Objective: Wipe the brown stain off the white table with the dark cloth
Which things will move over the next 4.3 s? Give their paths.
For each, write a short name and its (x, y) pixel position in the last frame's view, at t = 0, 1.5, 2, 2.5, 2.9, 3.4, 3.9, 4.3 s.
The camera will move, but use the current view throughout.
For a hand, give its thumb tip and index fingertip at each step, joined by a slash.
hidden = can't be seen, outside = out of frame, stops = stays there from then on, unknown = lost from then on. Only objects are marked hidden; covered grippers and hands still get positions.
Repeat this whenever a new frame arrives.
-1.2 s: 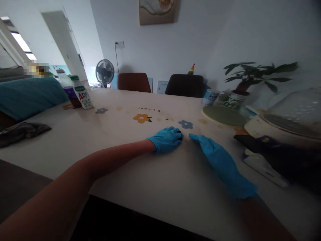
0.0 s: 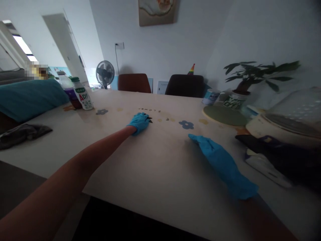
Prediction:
small dark cloth: (147, 117) (144, 113) (146, 117) (167, 127) (180, 134) (146, 115) (131, 112) (145, 115)
left hand: (148, 120)/(148, 120) (143, 116)/(144, 117) (146, 119)/(147, 119) (166, 129)/(167, 129) (179, 136)/(181, 137) (145, 117)/(146, 118) (131, 114)/(132, 115) (145, 117)/(145, 118)

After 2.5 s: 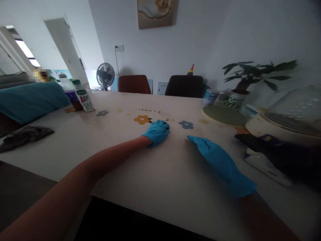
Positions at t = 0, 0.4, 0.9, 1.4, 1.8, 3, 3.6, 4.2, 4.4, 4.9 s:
small dark cloth: (167, 127) (180, 134) (146, 116) (132, 113) (145, 116) (146, 113) (134, 113) (158, 126) (158, 127) (159, 121)
left hand: (166, 130)/(167, 129) (179, 137)/(181, 137) (145, 118)/(147, 119) (132, 115)/(133, 116) (145, 118)/(145, 119) (146, 115)/(146, 116) (133, 115)/(134, 116) (156, 129)/(158, 128) (157, 129)/(159, 129) (158, 123)/(159, 123)

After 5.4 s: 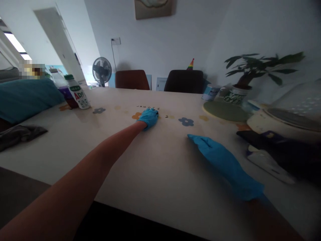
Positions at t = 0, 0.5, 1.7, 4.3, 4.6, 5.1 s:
small dark cloth: (156, 119) (153, 120) (154, 116) (153, 119) (149, 124) (152, 121)

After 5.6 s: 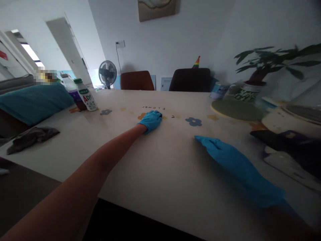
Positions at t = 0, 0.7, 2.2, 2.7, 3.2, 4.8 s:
small dark cloth: (160, 115) (159, 120) (163, 116) (162, 120) (161, 123) (163, 123)
left hand: (159, 118)/(161, 117) (158, 123)/(159, 121) (161, 118)/(163, 118) (160, 123)/(162, 122) (159, 127)/(162, 125) (161, 126)/(164, 124)

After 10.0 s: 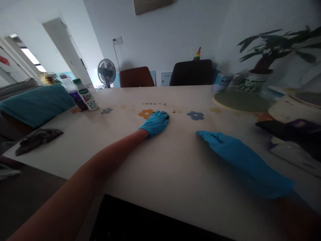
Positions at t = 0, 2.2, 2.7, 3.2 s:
small dark cloth: (168, 117) hidden (165, 133) (129, 111)

